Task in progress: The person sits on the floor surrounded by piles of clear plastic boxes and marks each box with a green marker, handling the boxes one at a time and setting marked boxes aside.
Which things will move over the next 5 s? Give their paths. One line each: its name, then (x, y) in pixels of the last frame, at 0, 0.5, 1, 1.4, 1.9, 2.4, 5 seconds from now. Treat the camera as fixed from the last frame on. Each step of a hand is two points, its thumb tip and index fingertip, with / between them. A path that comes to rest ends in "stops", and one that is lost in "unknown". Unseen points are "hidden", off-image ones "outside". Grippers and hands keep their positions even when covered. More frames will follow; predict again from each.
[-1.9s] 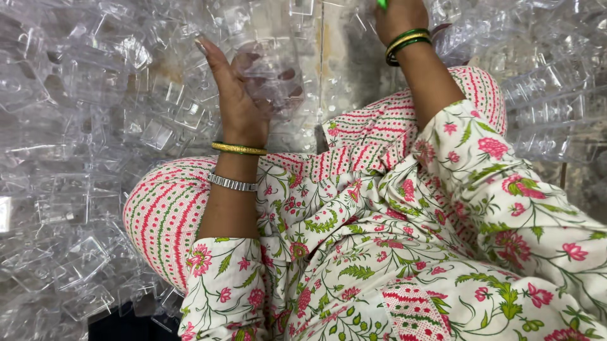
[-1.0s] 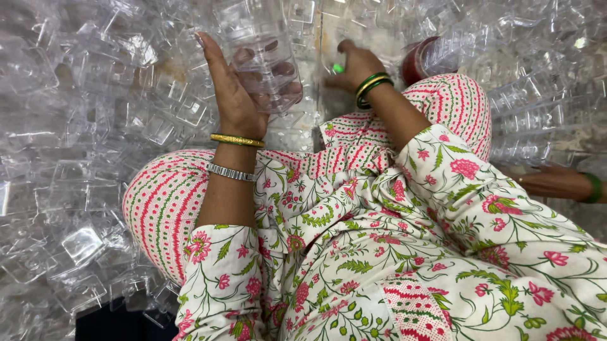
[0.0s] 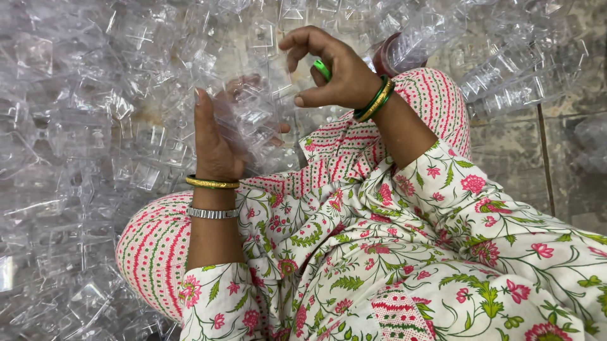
green marker: (322, 71) (328, 64) (309, 90) (295, 109) (291, 112) (291, 85) hidden
stack of clear plastic boxes: (249, 118) (229, 132) (248, 122) (235, 154) (214, 139) (212, 153) (208, 117)
left hand: (196, 93)/(254, 81) (174, 114)/(237, 94) (200, 122)/(246, 90) (200, 157)/(247, 113) (160, 140)/(217, 101) (152, 141)/(216, 112) (158, 107)/(174, 89)
right hand: (300, 103)/(282, 47) (322, 42)/(298, 47) (304, 71)/(308, 88) (283, 114)/(304, 112) (263, 128)/(288, 118) (277, 152)/(284, 81) unknown

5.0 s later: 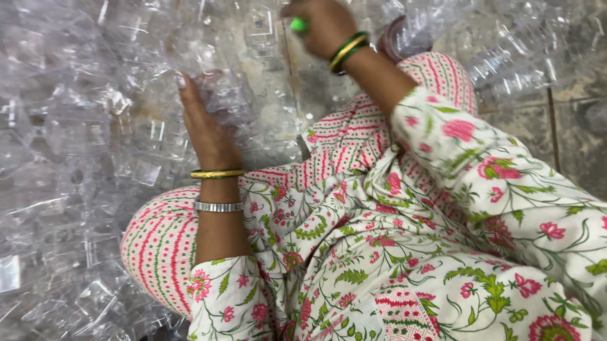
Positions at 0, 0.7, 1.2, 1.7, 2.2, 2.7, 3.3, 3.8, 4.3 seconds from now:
green marker: hidden (296, 55) (336, 13) (344, 54) (336, 85) (348, 77) (364, 55) (308, 98) (314, 87)
stack of clear plastic boxes: (226, 99) (230, 97) (242, 102) (268, 99) (285, 81) (293, 59) (346, 21) (270, 100) (280, 72)
clear plastic box: hidden (285, 74) (274, 25) (271, 50) hidden hidden hidden hidden hidden
left hand: (181, 88)/(191, 74) (193, 94)/(189, 73) (201, 82)/(220, 76) (220, 82)/(250, 74) (248, 88)/(256, 62) (287, 108)/(260, 59) (287, 97)/(240, 58) (236, 90)/(207, 63) (241, 84)/(229, 54)

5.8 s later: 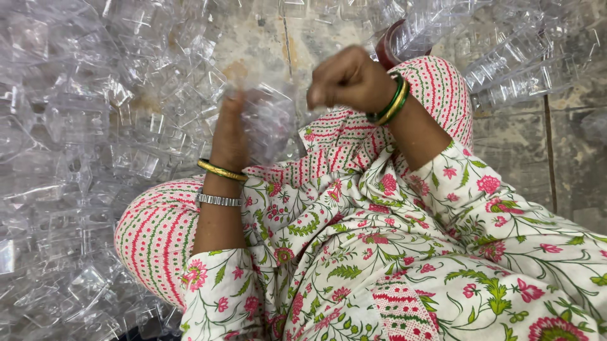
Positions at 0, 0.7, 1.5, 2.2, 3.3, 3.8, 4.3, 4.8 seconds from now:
green marker: hidden hidden hidden (347, 58) (378, 116) (390, 128) (479, 141) (540, 142)
stack of clear plastic boxes: (267, 118) (281, 122) (259, 99) (260, 85) (329, 98) (355, 96) (471, 111) (516, 130)
left hand: (235, 91)/(264, 95) (269, 102)/(274, 117) (261, 97)/(253, 91) (266, 93)/(247, 82) (328, 142)/(301, 71) (349, 154)/(327, 84) (374, 180)/(342, 104) (263, 162)/(246, 140)
right hand: (318, 98)/(316, 104) (307, 74)/(307, 76) (302, 64)/(301, 77) (304, 82)/(308, 49) (345, 137)/(338, 68) (363, 147)/(353, 79) (455, 148)/(470, 83) (494, 130)/(548, 119)

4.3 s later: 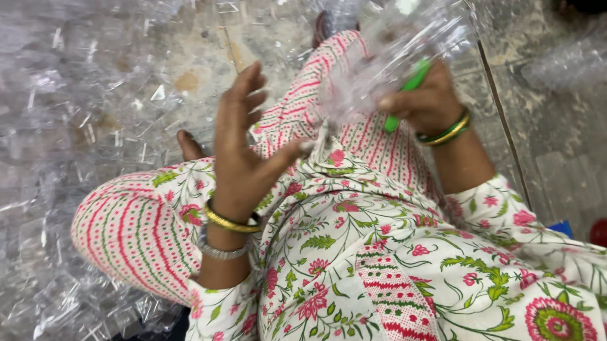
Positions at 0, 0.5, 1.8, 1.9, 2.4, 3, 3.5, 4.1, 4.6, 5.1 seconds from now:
green marker: (408, 93) (493, 95) (182, 102) (162, 129) (227, 75) (243, 80) (251, 64) (251, 60) (237, 83) (254, 65)
stack of clear plastic boxes: (394, 66) (469, 89) hidden hidden hidden hidden hidden hidden hidden hidden
stack of clear plastic boxes: hidden hidden hidden hidden hidden hidden (212, 95) (189, 95) (194, 98) (200, 81)
left hand: (308, 143)/(254, 72) (206, 146)/(187, 129) (27, 162)/(8, 155) (24, 184)/(12, 172) (44, 159)/(45, 145) (117, 91)/(118, 93) (166, 80)/(198, 88) (136, 81)/(183, 85) (159, 77)/(186, 82) (181, 81)/(185, 72)
right hand: (388, 104)/(387, 42) (448, 93)/(495, 72) (157, 125)/(131, 133) (140, 152)/(120, 160) (226, 81)/(204, 86) (241, 81)/(218, 64) (232, 82)/(227, 77) (229, 60)/(222, 53) (210, 109)/(207, 96) (220, 80)/(228, 72)

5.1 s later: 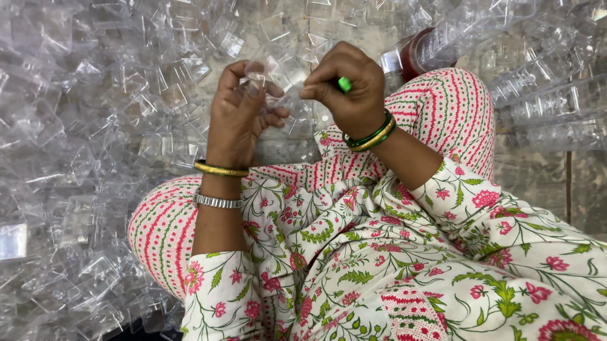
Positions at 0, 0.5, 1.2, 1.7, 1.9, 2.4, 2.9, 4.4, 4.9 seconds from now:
green marker: (344, 84) (341, 91) (339, 96) (326, 75) (324, 75) (323, 92) hidden (349, 53) (338, 69)
stack of clear plastic boxes: (277, 85) (271, 88) (265, 87) (270, 87) (271, 89) (254, 80) (286, 108) (277, 90) (288, 97)
left hand: (259, 82)/(259, 66) (286, 114)/(255, 53) (284, 116)/(250, 57) (284, 114)/(257, 54) (283, 114)/(258, 57) (271, 100)/(243, 51) (264, 96)/(292, 87) (272, 98)/(263, 70) (288, 121)/(276, 75)
right hand: (301, 90)/(313, 84) (325, 62)/(327, 72) (314, 70)/(301, 76) (322, 52)/(310, 68) (318, 56)/(310, 73) (316, 72)/(308, 90) (321, 71)/(317, 79) (319, 42)/(316, 42) (309, 41)/(303, 48)

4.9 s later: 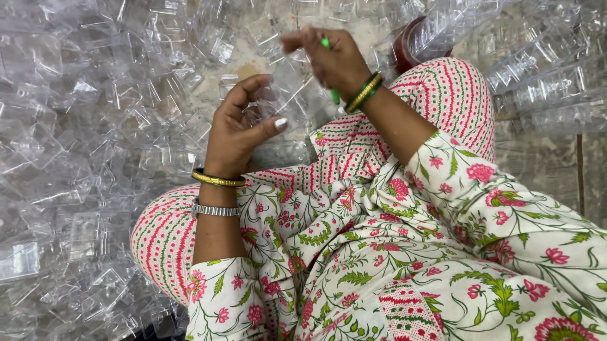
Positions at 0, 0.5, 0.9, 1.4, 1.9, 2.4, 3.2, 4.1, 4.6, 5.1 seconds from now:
green marker: (330, 66) (321, 52) (337, 62) (322, 81) (325, 81) (303, 69) (314, 75) (278, 95) (264, 104) (333, 88)
stack of clear plastic boxes: (280, 99) (270, 87) (264, 91) (264, 96) (255, 86) (267, 92) (267, 94) (222, 101) (194, 79) (208, 66)
left hand: (281, 124)/(267, 78) (268, 107)/(251, 76) (271, 105)/(248, 74) (279, 113)/(248, 62) (270, 110)/(235, 58) (281, 119)/(253, 65) (263, 114)/(249, 67) (185, 98)/(193, 74) (162, 90)/(150, 64) (194, 57)/(193, 58)
right hand: (298, 40)/(293, 48) (305, 54)/(307, 50) (307, 58)/(303, 74) (295, 97)/(285, 88) (297, 90)/(282, 71) (303, 55)/(296, 75) (310, 71)/(308, 87) (301, 73)/(305, 80) (228, 112)/(211, 85) (303, 106)/(293, 79)

